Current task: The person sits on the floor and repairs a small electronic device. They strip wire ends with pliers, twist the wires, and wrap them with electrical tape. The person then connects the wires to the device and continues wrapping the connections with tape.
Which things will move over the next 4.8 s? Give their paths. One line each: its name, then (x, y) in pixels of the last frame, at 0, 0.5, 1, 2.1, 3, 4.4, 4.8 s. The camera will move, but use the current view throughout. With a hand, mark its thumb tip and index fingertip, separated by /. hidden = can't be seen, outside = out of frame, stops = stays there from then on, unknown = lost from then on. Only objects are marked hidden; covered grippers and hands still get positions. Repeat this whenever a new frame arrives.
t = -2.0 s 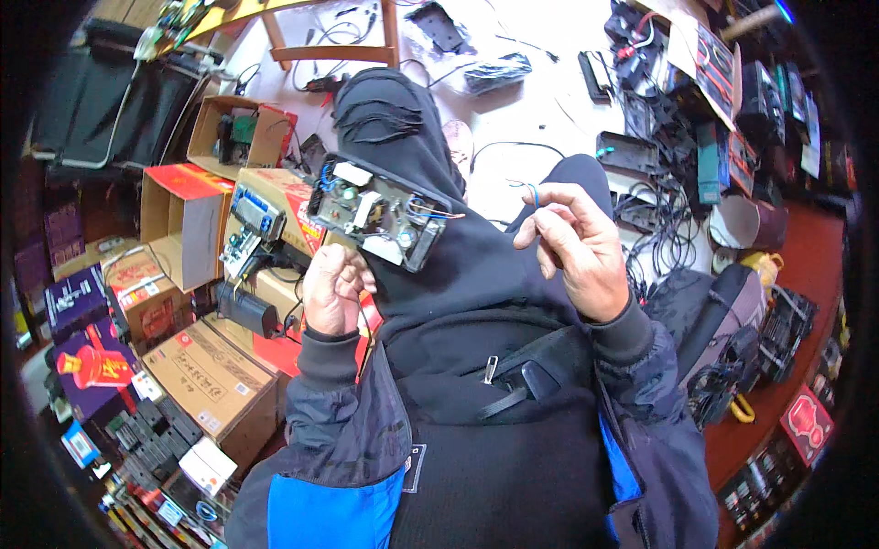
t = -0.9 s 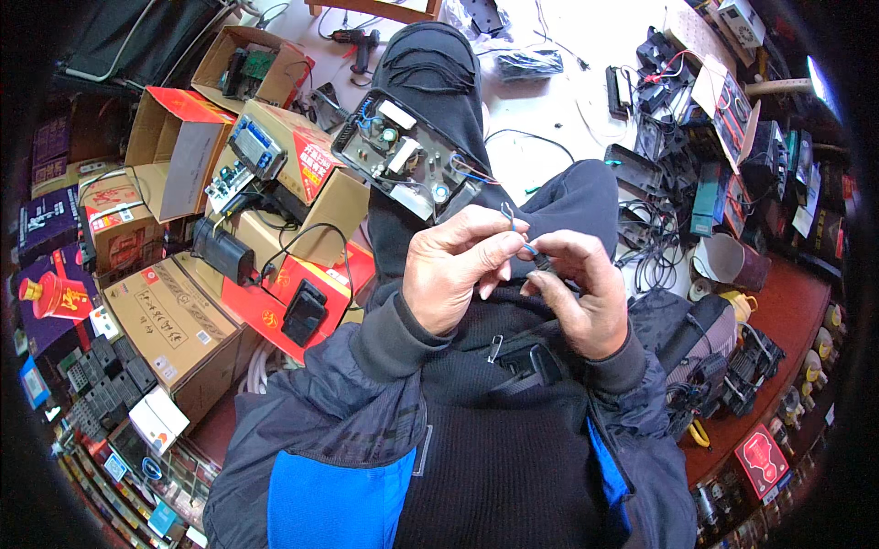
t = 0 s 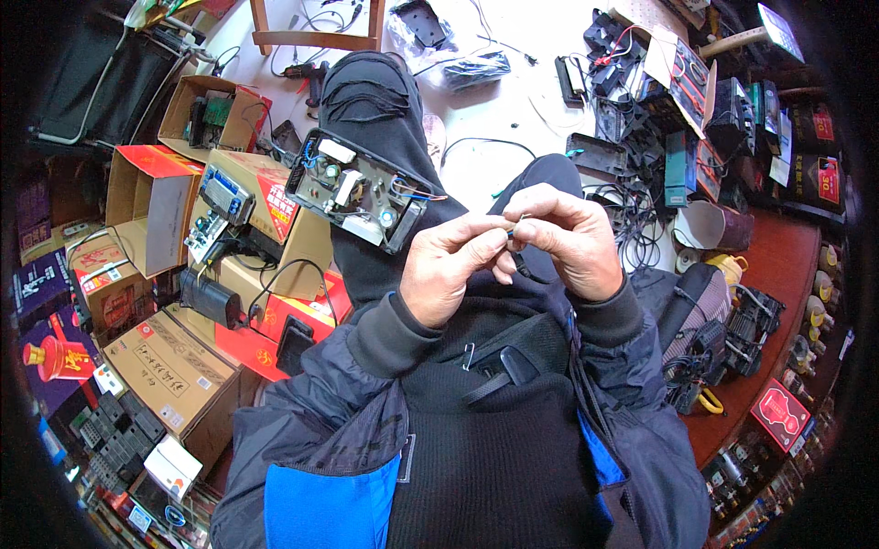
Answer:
black power cable with blue and brown wire ends: (521, 264) (514, 248) (495, 248) (472, 220) (490, 216) (540, 246) (543, 242)
wire stripping pliers: hidden hidden outside outside (701, 128) (573, 238) (572, 237)
left hand: (494, 235)/(514, 227) (497, 235)/(508, 226) (472, 215)/(495, 196) (418, 177)/(444, 167) (475, 172)/(497, 175) (546, 213)/(553, 216) (546, 214)/(554, 208)
right hand: (524, 231)/(510, 213) (528, 229)/(530, 230) (493, 198)/(504, 192) outside (684, 168)/(670, 133) (579, 280)/(584, 209) (580, 279)/(585, 207)

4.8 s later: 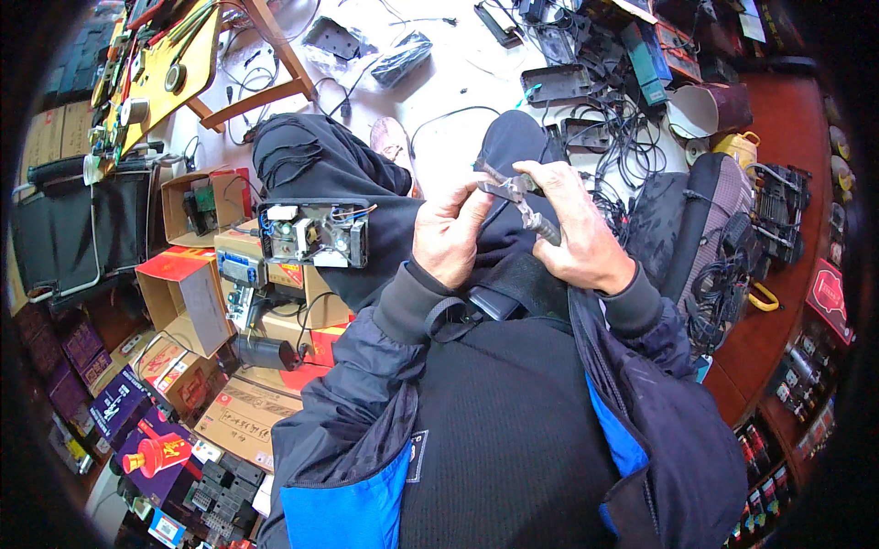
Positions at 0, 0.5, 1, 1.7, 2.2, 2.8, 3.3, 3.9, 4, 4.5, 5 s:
wire stripping pliers: (522, 200) (526, 199) (555, 147) (514, 191) (508, 196) (508, 198) (507, 195) (512, 202) (516, 202) (544, 152) (537, 142)
left hand: (486, 191)/(494, 179) (489, 196)/(498, 181) (470, 182)/(484, 178) (453, 176)/(458, 170) (462, 183)/(468, 177) (457, 181)/(466, 178) (459, 181)/(468, 178) (484, 191)/(470, 186) (481, 192)/(472, 182) (463, 186)/(469, 179) (474, 187)/(483, 182)
right hand: (550, 234)/(523, 167) (538, 231)/(521, 180) (517, 192)/(526, 151) (531, 217)/(518, 162) (534, 221)/(516, 168) (529, 225)/(513, 172) (526, 219)/(513, 171) (518, 236)/(510, 196) (517, 232)/(510, 191) (512, 196)/(519, 153) (514, 185)/(517, 147)

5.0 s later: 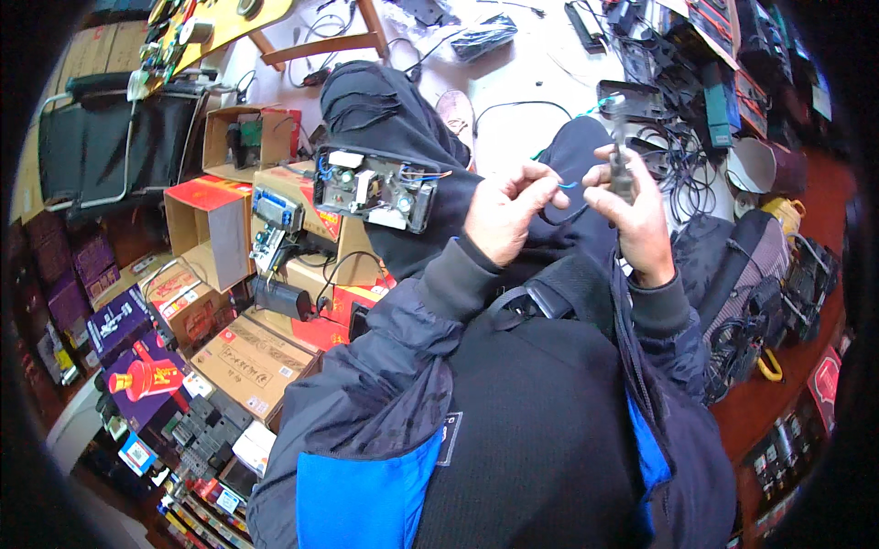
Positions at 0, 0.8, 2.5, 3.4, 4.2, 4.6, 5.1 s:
black power cable with blue and brown wire ends: (560, 221) (556, 217) (564, 218) (575, 214) (563, 213) (574, 215) (574, 207)
wire stripping pliers: (619, 156) (573, 213) (575, 209) (651, 180) (582, 211) (600, 211) (605, 207)
left hand: (549, 182)/(557, 179) (533, 182)/(539, 172) (538, 185)/(541, 180) (549, 187)/(540, 176) (539, 179)/(551, 174) (552, 194)/(568, 182) (532, 180)/(556, 172)
right hand: (587, 192)/(596, 155) (576, 241)/(578, 191) (587, 238)/(590, 200) (619, 211)/(630, 180) (586, 244)/(591, 187) (605, 240)/(609, 185) (610, 238)/(615, 178)

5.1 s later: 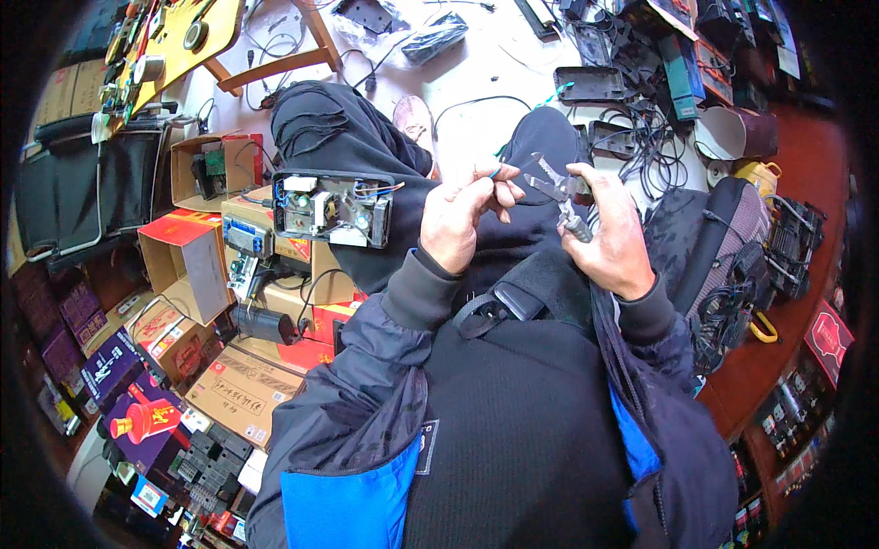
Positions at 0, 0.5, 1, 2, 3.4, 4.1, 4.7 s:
black power cable with blue and brown wire ends: (532, 203) (525, 209) (526, 210) (528, 204) (426, 273) (406, 255) (431, 261)
wire stripping pliers: (564, 198) (541, 203) (541, 205) (754, 279) hidden hidden hidden
left hand: (484, 181)/(510, 169) (497, 182)/(510, 170) (498, 185)/(512, 170) (456, 174)/(471, 163) (361, 263)/(373, 251) (328, 227)/(341, 212) (373, 237)/(388, 225)
right hand: (574, 228)/(572, 168) (556, 235)/(549, 175) (554, 239)/(550, 181) (745, 272)/(746, 289) (422, 196)/(416, 171) (398, 194)/(401, 189) (391, 173)/(391, 169)

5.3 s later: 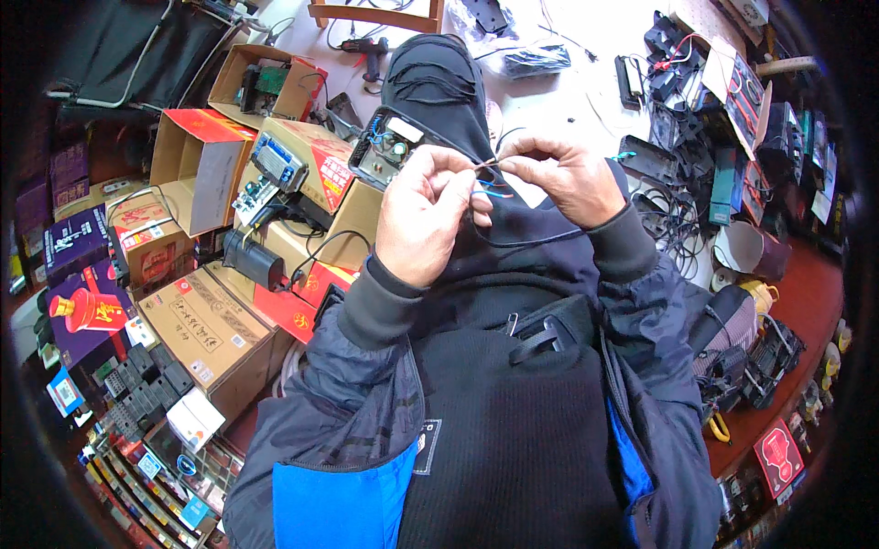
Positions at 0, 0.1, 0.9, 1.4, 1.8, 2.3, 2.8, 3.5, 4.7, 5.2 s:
left hand: (470, 177)/(471, 172) (467, 170)/(467, 168) (486, 189)/(486, 182) (488, 182)/(496, 176) (486, 176)/(493, 173) (488, 177)/(494, 175) stops
right hand: (508, 167)/(503, 163) (508, 174)/(505, 166) (502, 184)/(505, 181) (513, 172)/(505, 182) (515, 184)/(507, 159) (504, 181)/(502, 164) (513, 171)/(503, 181) (507, 185)/(504, 167) (506, 185)/(510, 171) (515, 183)/(507, 167)

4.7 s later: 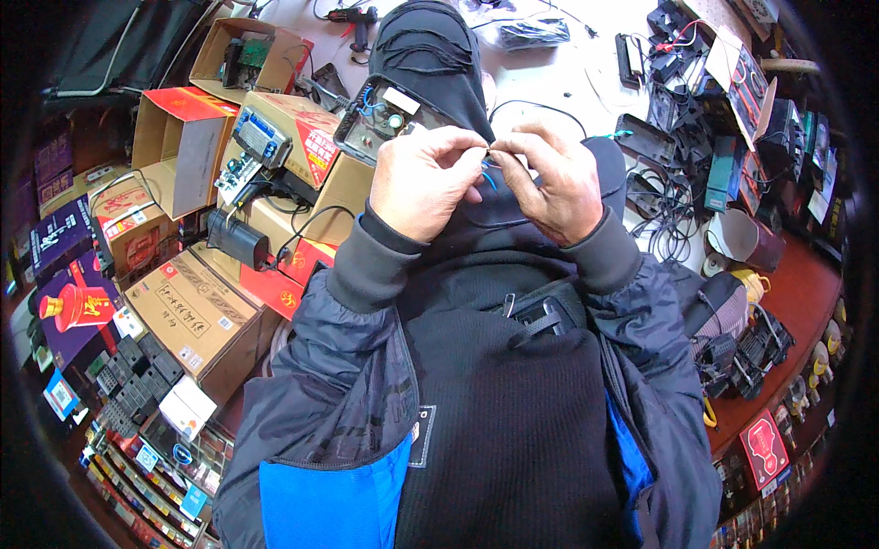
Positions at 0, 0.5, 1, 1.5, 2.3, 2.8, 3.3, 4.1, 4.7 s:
left hand: (484, 154)/(487, 149) (484, 153)/(487, 149) (483, 152)/(487, 150) (484, 151)/(486, 150) (483, 151)/(487, 148) (483, 151)/(488, 151) (483, 149)/(486, 148) (457, 181)/(459, 176) (462, 198)/(471, 196)
right hand: (497, 161)/(502, 147) (507, 160)/(498, 142) (500, 148)/(498, 159) (501, 164)/(506, 145) (508, 165)/(498, 148) (506, 144)/(500, 155) (495, 164)/(497, 152) (484, 181)/(469, 167) (476, 190)/(483, 173)

